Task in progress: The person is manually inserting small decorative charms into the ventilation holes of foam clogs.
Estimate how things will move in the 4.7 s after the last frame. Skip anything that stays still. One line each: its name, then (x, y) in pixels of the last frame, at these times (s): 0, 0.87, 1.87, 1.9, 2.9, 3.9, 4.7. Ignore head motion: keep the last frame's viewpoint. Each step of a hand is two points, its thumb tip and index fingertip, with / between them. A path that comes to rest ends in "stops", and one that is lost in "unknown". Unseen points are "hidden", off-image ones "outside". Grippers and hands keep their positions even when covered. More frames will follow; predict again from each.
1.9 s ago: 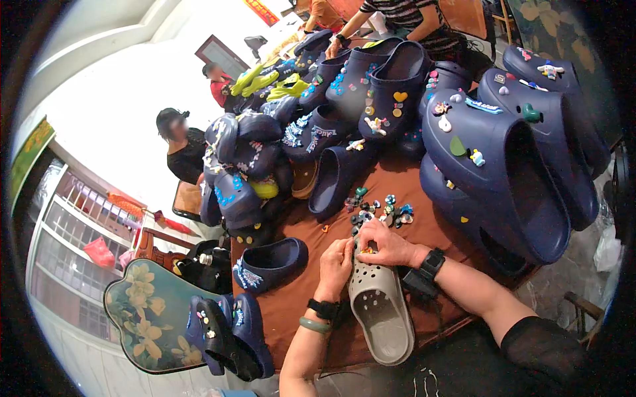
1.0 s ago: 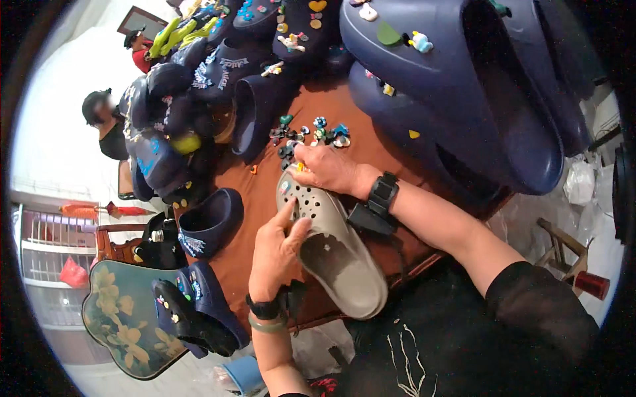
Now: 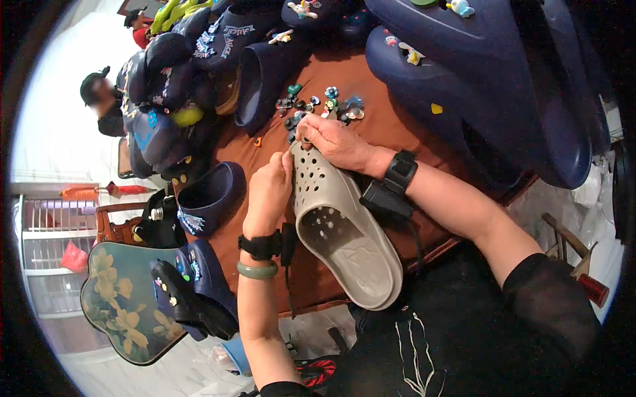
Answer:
gray foam clog: (343, 223) (343, 214) (345, 208) (344, 208) (343, 212) (342, 213) (339, 205)
left hand: (289, 155)/(285, 164) (274, 142)/(285, 147) (345, 246)/(362, 245) (356, 250)/(373, 249) (358, 214)/(368, 201) (353, 220)/(358, 206) (318, 278)/(320, 270)
right hand: (299, 127)/(301, 139) (305, 115)/(298, 126) (314, 155)/(310, 154) (314, 156)/(310, 155) (317, 150)/(308, 151) (309, 145)/(331, 140) (300, 135)/(318, 136)

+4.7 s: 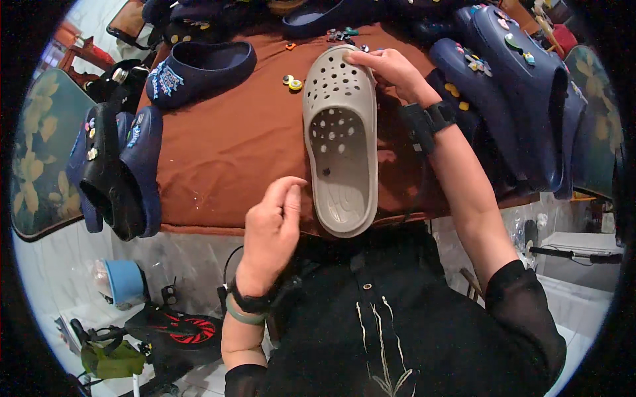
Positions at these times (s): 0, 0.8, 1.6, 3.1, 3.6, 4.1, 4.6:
gray foam clog: (341, 134) (315, 143) (340, 137) stops
left hand: (296, 187)/(298, 182) (318, 207)/(305, 199) (416, 186)/(412, 198) (421, 209)/(430, 200) (431, 207)/(438, 196) (441, 205)/(447, 195) (447, 215)/(454, 204)
right hand: (348, 58)/(355, 72) (345, 74)/(346, 80) (423, 207)/(413, 190) (440, 207)/(436, 201) (437, 201)/(437, 194) (431, 201)/(431, 187) (455, 188)/(458, 177)

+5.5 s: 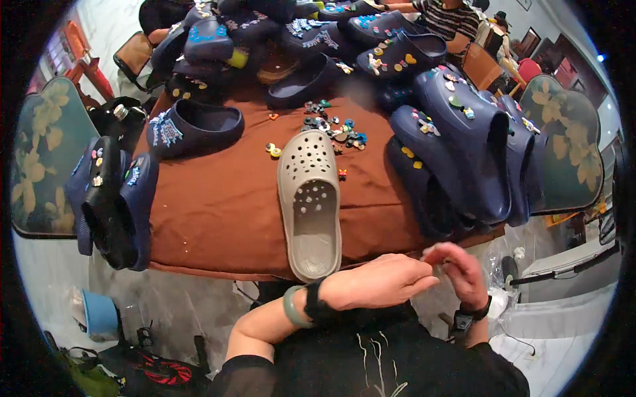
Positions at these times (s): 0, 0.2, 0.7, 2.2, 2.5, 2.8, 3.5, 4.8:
yellow and white patterned charm: hidden hidden (269, 164) (289, 174) (297, 175) (298, 178) (305, 184) hidden
left hand: (430, 289)/(422, 286) (379, 236)/(386, 214) (267, 169)/(279, 167) (282, 185)/(285, 178) (293, 188)/(292, 179) (291, 191)/(295, 184) (299, 218)/(305, 194) (290, 197)/(291, 195)
right hand: (440, 270)/(429, 249) (391, 233)/(372, 192) (334, 120)/(315, 123) (326, 137)/(322, 141) (320, 154)/(319, 155) (317, 156)/(317, 157) (319, 154)/(317, 158) (312, 158)/(310, 162)

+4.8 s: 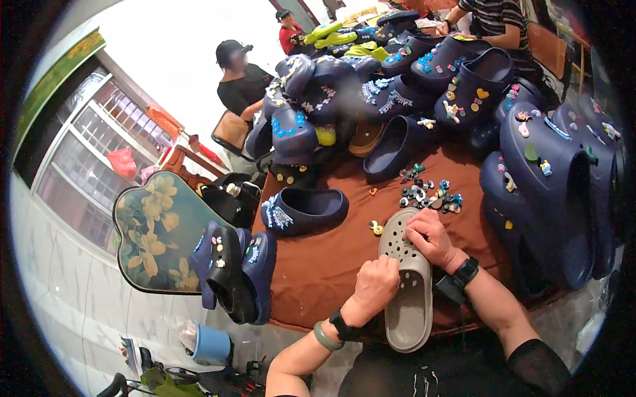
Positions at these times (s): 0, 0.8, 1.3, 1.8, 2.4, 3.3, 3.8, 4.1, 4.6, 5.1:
yellow and white patterned charm: hidden (391, 265) (382, 263) (390, 264) (379, 262) stops
yellow ring-shaped charm: (379, 230) (379, 230) (379, 230) (379, 230) (379, 230) (379, 230) (372, 224) (380, 241) (390, 240) (391, 237)
left hand: (391, 272)/(391, 271) (387, 279)/(388, 270) (386, 278)/(384, 264) (391, 277)/(388, 270) (379, 276)/(377, 262) (353, 242)/(354, 238) (372, 230)/(373, 224) (380, 249)/(382, 238) (386, 249)/(387, 242) (392, 242)/(392, 236)
right hand: (408, 235)/(408, 237) (406, 235)/(406, 237) (405, 235)/(406, 235) (407, 235)/(407, 235) (405, 236)/(404, 236) (422, 210)/(419, 215) (420, 211)/(420, 216) (419, 210)/(420, 215) (416, 213)/(418, 215) (412, 214)/(415, 215)

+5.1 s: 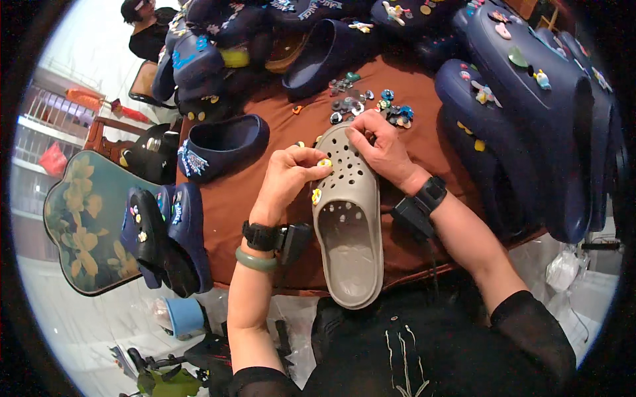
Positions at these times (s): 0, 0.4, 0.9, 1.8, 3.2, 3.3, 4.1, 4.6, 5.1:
yellow ring-shaped charm: (325, 164) (322, 161) (314, 163) (303, 162) (324, 168) (320, 167) (317, 172) stops
pale yellow round charm: (300, 145) (300, 145) (300, 145) (300, 145) (300, 145) (300, 145) (299, 141) (319, 172) (328, 173)
left hand: (328, 170)/(327, 162) (323, 167)/(318, 155) (308, 165)/(314, 156) (297, 164)/(299, 166) (320, 170)/(315, 168) (322, 169)/(315, 164) (301, 147)/(296, 138) (317, 166)/(325, 175) (325, 170)/(304, 155)

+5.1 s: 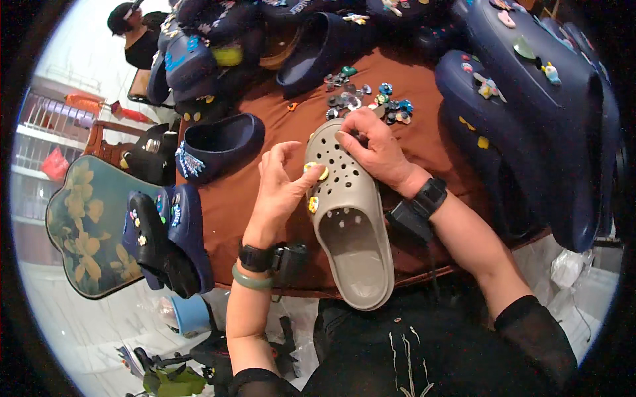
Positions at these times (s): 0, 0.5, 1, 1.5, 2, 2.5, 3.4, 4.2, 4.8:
small red-orange charm: hidden hidden hidden hidden (377, 159) (337, 149) hidden (335, 151) (326, 159)
left hand: (320, 169)/(299, 154) (321, 171)/(318, 149) (331, 177)/(314, 141) (320, 175)/(306, 146) (295, 139)/(302, 141) (296, 136)/(304, 141) (299, 133)/(305, 138) (328, 157)/(330, 147) (326, 160)/(327, 141)
right hand: (340, 138)/(346, 132) (339, 137)/(344, 132) (338, 139)/(343, 133) (347, 121)/(349, 121) (374, 171)/(372, 155) (343, 152)/(338, 141) (347, 164)/(340, 159) (337, 154)/(338, 146) (370, 106)/(370, 106)

